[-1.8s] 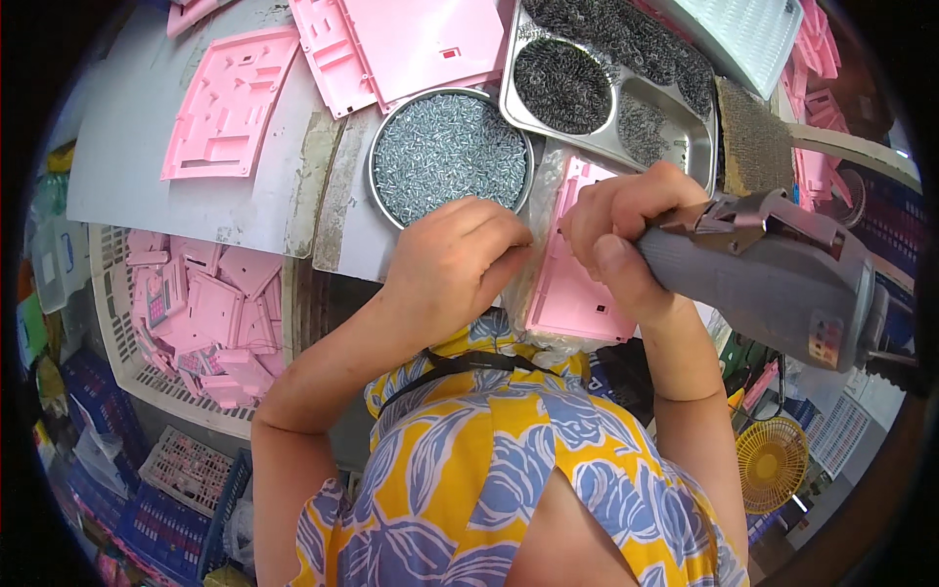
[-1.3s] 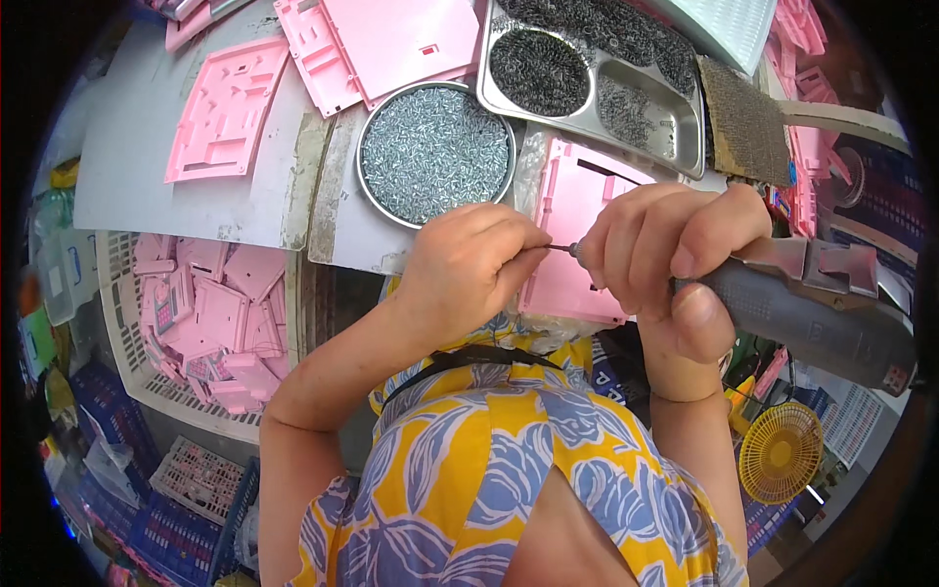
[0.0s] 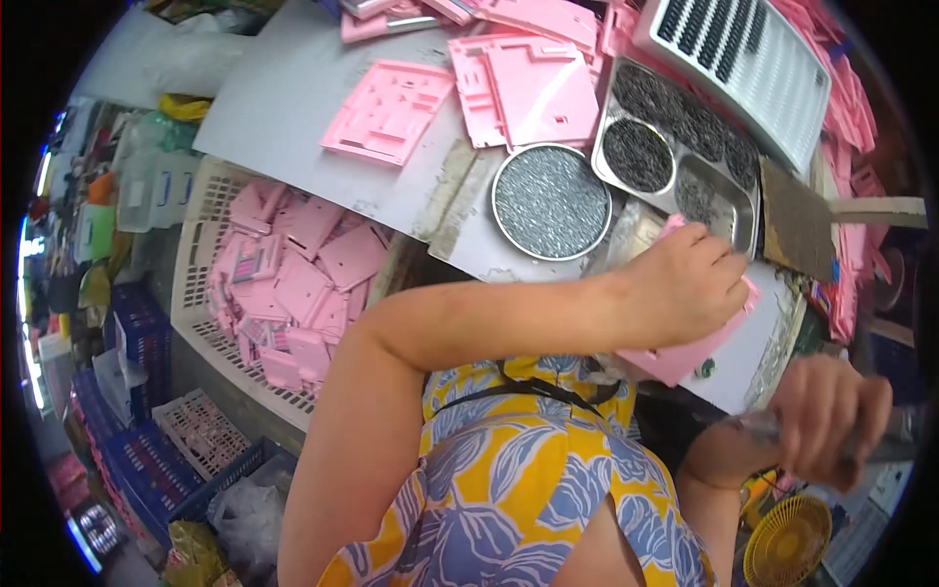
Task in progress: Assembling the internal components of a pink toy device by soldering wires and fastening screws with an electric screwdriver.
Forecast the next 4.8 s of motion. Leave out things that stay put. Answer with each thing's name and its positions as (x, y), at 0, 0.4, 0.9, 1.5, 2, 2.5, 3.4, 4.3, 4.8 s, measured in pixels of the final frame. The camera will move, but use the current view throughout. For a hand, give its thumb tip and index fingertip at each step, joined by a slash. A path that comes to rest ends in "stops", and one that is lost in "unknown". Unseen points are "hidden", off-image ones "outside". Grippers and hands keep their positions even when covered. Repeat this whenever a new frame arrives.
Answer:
gray electric screwdriver: (822, 433) (840, 390) (871, 213) stops
open pink toy panel with circuit board: hidden outside outside (644, 312) (650, 296) (656, 294) (648, 296) (655, 290) (655, 294)
left hand: (702, 295)/(711, 273) (286, 243)/(269, 222) outside (572, 368)/(585, 361) (597, 358)/(604, 342) (670, 337)/(676, 319) (604, 390)/(630, 384) (571, 349)/(583, 336) (572, 353)/(579, 341)
right hand: (843, 485)/(851, 446) (830, 438)/(838, 384) (810, 313)/(855, 275) (675, 330)/(668, 326) (688, 308)/(691, 326) (700, 351)/(709, 339) (647, 380)/(644, 355) (599, 357)/(609, 349) (746, 53)/(748, 42)

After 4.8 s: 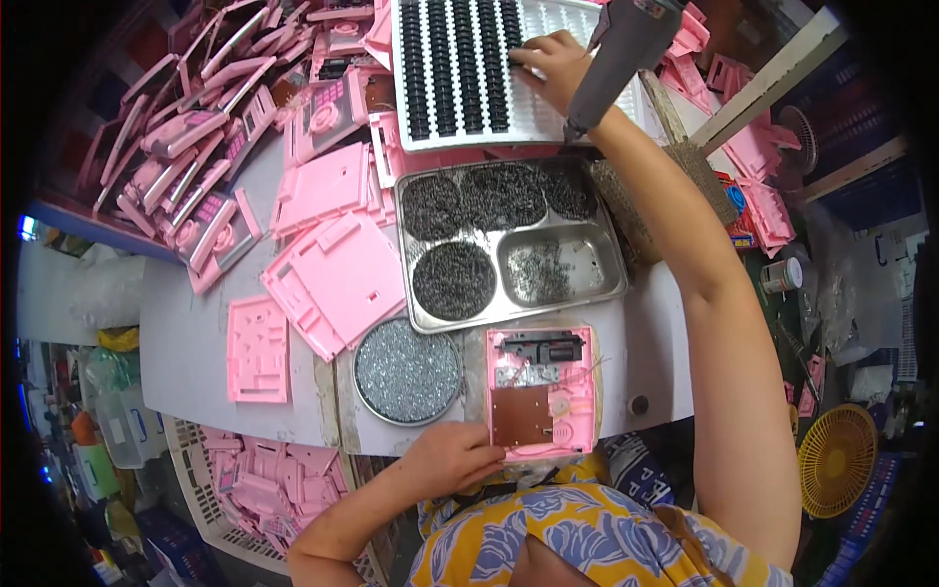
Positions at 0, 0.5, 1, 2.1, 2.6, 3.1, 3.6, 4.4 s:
white plastic latch: hidden hidden hidden (685, 313) (627, 425) (587, 446) (596, 448) (582, 405)
small metal spring: hidden hidden hidden hidden hidden (557, 442) (575, 442) (563, 405)
left hand: (497, 468)/(497, 457) (491, 463)/(495, 452) (486, 465)/(491, 453) (564, 245)/(554, 239) (545, 386)/(545, 373) (532, 428)/(531, 423) (558, 438)/(555, 430) (534, 440)/(542, 430)
right hand: (522, 69)/(517, 56) (609, 62)/(608, 60) (564, 440)/(569, 427) (677, 313)/(684, 299) (621, 433)/(627, 407) (592, 458)/(601, 438) (601, 460)/(608, 442) (591, 418)/(593, 397)

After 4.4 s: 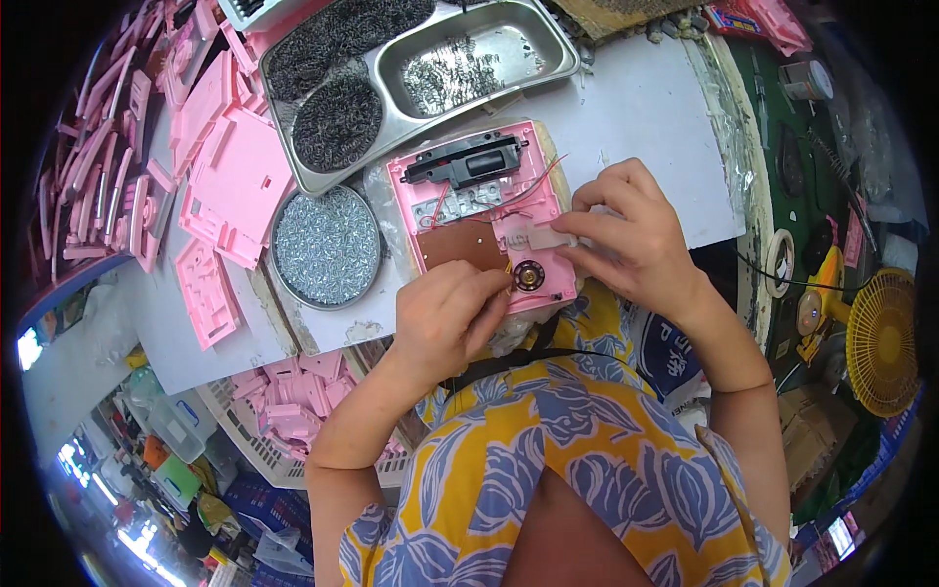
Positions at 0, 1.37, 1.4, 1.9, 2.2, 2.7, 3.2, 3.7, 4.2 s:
small silver motor: hidden (598, 124) (600, 132) (694, 233) (724, 159) (702, 178) (643, 226) (595, 274) (578, 284)
left hand: (501, 294)/(503, 279) (546, 175)/(543, 140) (571, 165)/(566, 128) (672, 243)/(692, 210) (591, 13)/(591, 0) outside (529, 243)/(534, 226) (559, 301)/(550, 260) (553, 301)/(543, 267)
right hand: (573, 253)/(565, 223) (617, 134)/(624, 122) (618, 145)/(626, 131) (723, 269)/(720, 239) (736, 198)/(717, 130) (699, 206)/(695, 158) (647, 239)/(638, 202) (605, 299)/(592, 236) (578, 299)/(574, 245)

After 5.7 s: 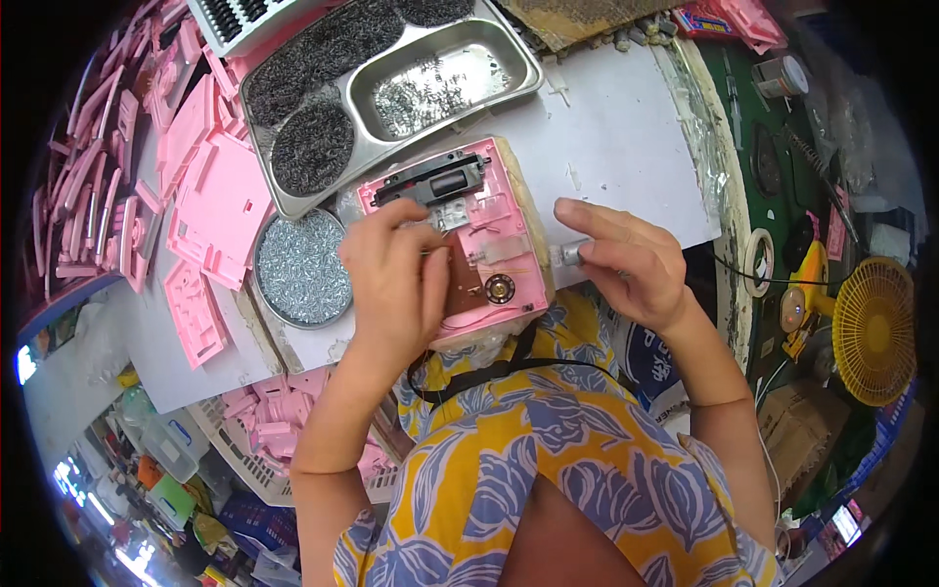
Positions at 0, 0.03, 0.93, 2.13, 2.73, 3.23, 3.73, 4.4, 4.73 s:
small silver motor: (574, 254) (567, 249) (460, 212) (442, 220) (436, 219) (464, 213) (495, 208) stops
black-handled soldering iron: (827, 188) (827, 188) (827, 188) (827, 188) (827, 188) (827, 188) (837, 210) (652, 268) (631, 268)
left hand: (448, 242)/(441, 229) (437, 244)/(430, 232) (437, 219)/(426, 206) (440, 241)/(430, 235) (396, 255)/(363, 232) (466, 251)/(470, 245) (475, 236)/(471, 229) (494, 227)/(485, 216) (491, 226)/(485, 217)
right hand: (576, 257)/(584, 239) (569, 253)/(574, 232) (493, 225)/(485, 202) (470, 223)/(467, 215) (460, 227)/(455, 215) (509, 274)/(499, 261) (830, 193)/(833, 196) (629, 274)/(643, 245) (605, 276)/(618, 248)

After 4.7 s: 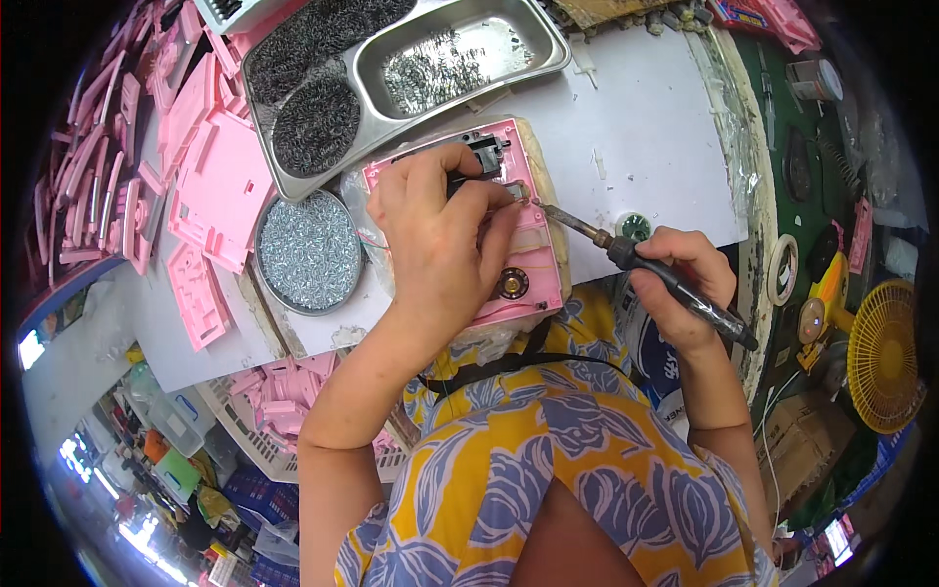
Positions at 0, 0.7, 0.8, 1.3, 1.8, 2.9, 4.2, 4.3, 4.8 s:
black-handled soldering iron: (657, 273) (648, 272) (657, 273) (674, 255) (660, 251) (643, 252) (686, 249) (685, 246) (679, 227)
left hand: (507, 214)/(500, 204) (508, 212)/(503, 202) (507, 213)/(502, 202) (506, 216)/(499, 203) (505, 202)/(499, 191) (508, 204)/(501, 190) (513, 202)/(506, 188) (514, 203)/(506, 186) (408, 258)/(401, 239)
right hand: (627, 274)/(643, 246) (622, 283)/(640, 252) (629, 281)/(648, 249) (645, 270)/(665, 241) (623, 269)/(643, 237) (610, 270)/(628, 242) (657, 255)/(682, 227) (657, 252)/(682, 224) (671, 236)/(694, 204)

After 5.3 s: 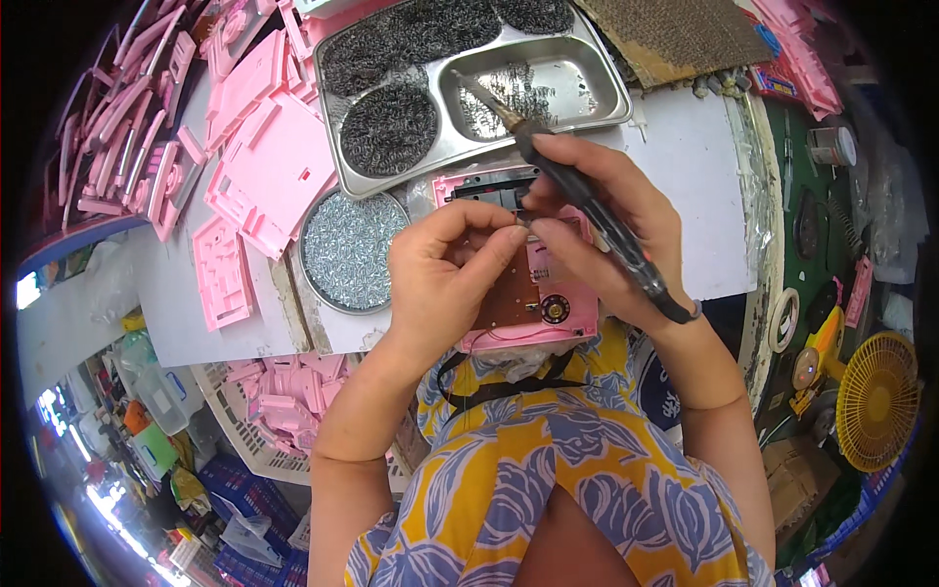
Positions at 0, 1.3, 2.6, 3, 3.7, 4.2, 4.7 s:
black-handled soldering iron: (580, 198) (651, 282) (649, 269) (641, 265) (675, 274) (696, 276) (712, 279)
left hand: (516, 235)/(512, 227) (507, 229)/(496, 228) (507, 225)/(497, 227) (506, 222)/(498, 222) (507, 221)/(497, 223) (507, 221)/(497, 223) (499, 303)/(475, 270)
right hand: (542, 230)/(541, 142) (630, 286)/(634, 253) (622, 268)/(619, 242) (616, 265)/(611, 240) (649, 279)/(650, 247) (676, 277)/(683, 244) (693, 284)/(701, 251)

